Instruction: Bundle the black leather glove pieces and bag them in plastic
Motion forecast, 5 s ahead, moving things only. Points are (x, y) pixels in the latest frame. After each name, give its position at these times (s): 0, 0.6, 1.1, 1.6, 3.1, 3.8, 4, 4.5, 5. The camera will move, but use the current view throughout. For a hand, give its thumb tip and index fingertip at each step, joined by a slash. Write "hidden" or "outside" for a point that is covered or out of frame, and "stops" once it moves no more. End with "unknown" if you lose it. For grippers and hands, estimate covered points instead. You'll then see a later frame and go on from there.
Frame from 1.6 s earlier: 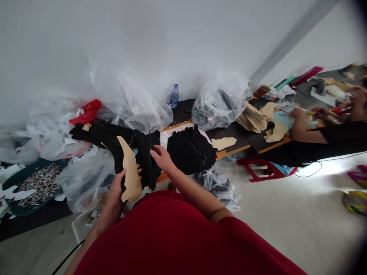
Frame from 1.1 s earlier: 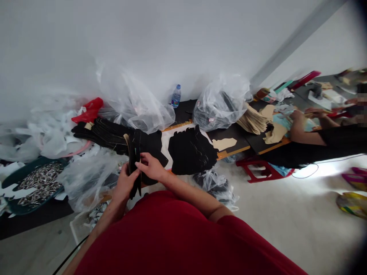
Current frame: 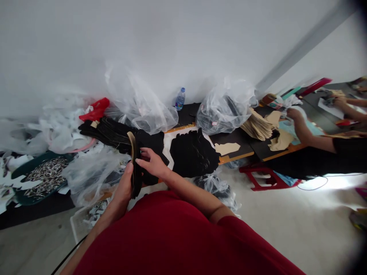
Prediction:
stack of black leather glove pieces: (135, 165) (137, 163) (133, 167) (132, 163) (138, 160) (154, 157) (157, 156) (156, 156) (151, 157)
left hand: (131, 161)/(139, 162) (140, 165)/(140, 163) (129, 162)/(139, 163) (139, 166)/(136, 162) (140, 164)/(131, 159) (151, 165)/(145, 158) (153, 166)/(149, 159) (143, 162)/(139, 157) unknown
right hand: (134, 160)/(138, 151) (139, 158)/(142, 153) (156, 151)/(154, 150) (135, 161)/(138, 153) (135, 184)/(135, 173) (160, 171)/(159, 170) (168, 171)/(168, 168) (188, 156)/(189, 150) (161, 156)/(163, 151)

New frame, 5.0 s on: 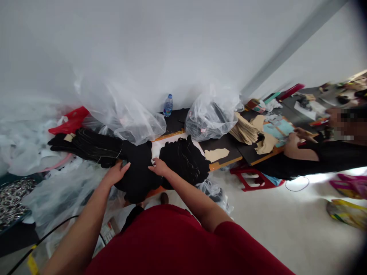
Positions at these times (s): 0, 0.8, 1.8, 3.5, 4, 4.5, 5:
stack of black leather glove pieces: (138, 170) (136, 171) (131, 168) (132, 162) (131, 161) (127, 167) (126, 166)
right hand: (148, 168)/(152, 162) (141, 163)/(145, 164) (137, 167)/(139, 160) (137, 162)/(138, 164) (142, 164)/(135, 159) (139, 163)/(129, 157) (141, 168)/(127, 153)

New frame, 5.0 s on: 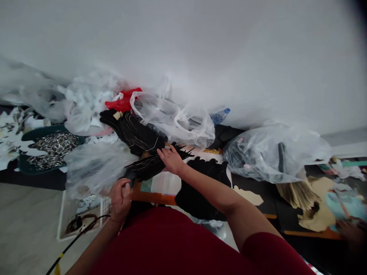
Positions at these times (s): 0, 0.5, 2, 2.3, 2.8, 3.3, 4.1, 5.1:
left hand: (125, 183)/(127, 179) (131, 162)/(131, 154) (145, 172)/(147, 172) (139, 172)/(140, 170) (148, 182)/(152, 181) (146, 176)/(146, 173) (158, 179)/(162, 177) (154, 165)/(155, 169)

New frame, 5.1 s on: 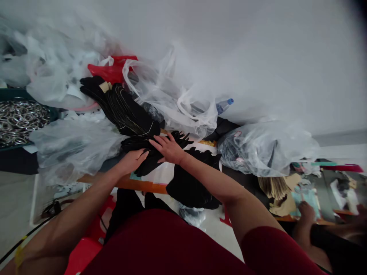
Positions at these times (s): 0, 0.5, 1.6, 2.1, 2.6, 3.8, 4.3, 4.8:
stack of black leather glove pieces: (151, 153) (150, 154) (150, 152) (149, 151) (149, 154) (149, 151) (155, 150) (159, 149)
left hand: (148, 152)/(148, 156) (128, 164)/(129, 162) (135, 151)/(134, 141) unknown
right hand: (159, 161)/(149, 141) (158, 161)/(150, 139) (154, 164)/(148, 140) (151, 162)/(148, 139) (147, 164)/(142, 141) (142, 163)/(142, 139) (148, 163)/(146, 140) (166, 160)/(165, 144)

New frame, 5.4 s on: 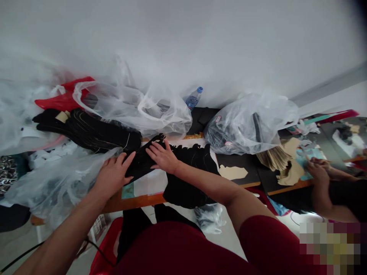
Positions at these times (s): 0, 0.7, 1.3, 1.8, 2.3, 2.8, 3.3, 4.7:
stack of black leather glove pieces: (141, 159) (145, 159) (149, 156) (142, 157) (142, 159) (143, 159) (143, 160) (148, 158)
left hand: (129, 173)/(132, 154) (129, 175)/(130, 153) (134, 171)/(133, 150) (134, 171)/(134, 155) (135, 173)/(134, 159) (136, 174)/(137, 158) (136, 175)/(136, 161) (135, 173)/(135, 166)
right hand: (152, 167)/(146, 150) (155, 146)/(154, 147) (155, 133)/(154, 134) (146, 155)/(146, 154) (149, 157)/(147, 154) (150, 158)/(147, 148) (154, 167)/(150, 162) (170, 119)/(169, 121)

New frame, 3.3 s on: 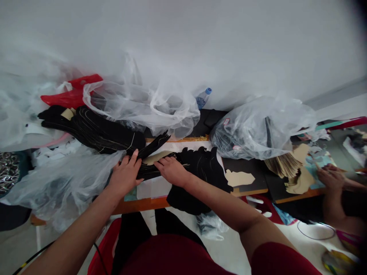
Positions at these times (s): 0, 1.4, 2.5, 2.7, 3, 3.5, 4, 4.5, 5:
right hand: (159, 169)/(154, 163) (178, 120)/(177, 122) (141, 173)/(141, 172) (142, 174)/(141, 172) (165, 157)/(164, 158) (158, 164)/(152, 154) (141, 174)/(137, 162) (148, 186)/(140, 173) (153, 167)/(148, 154)

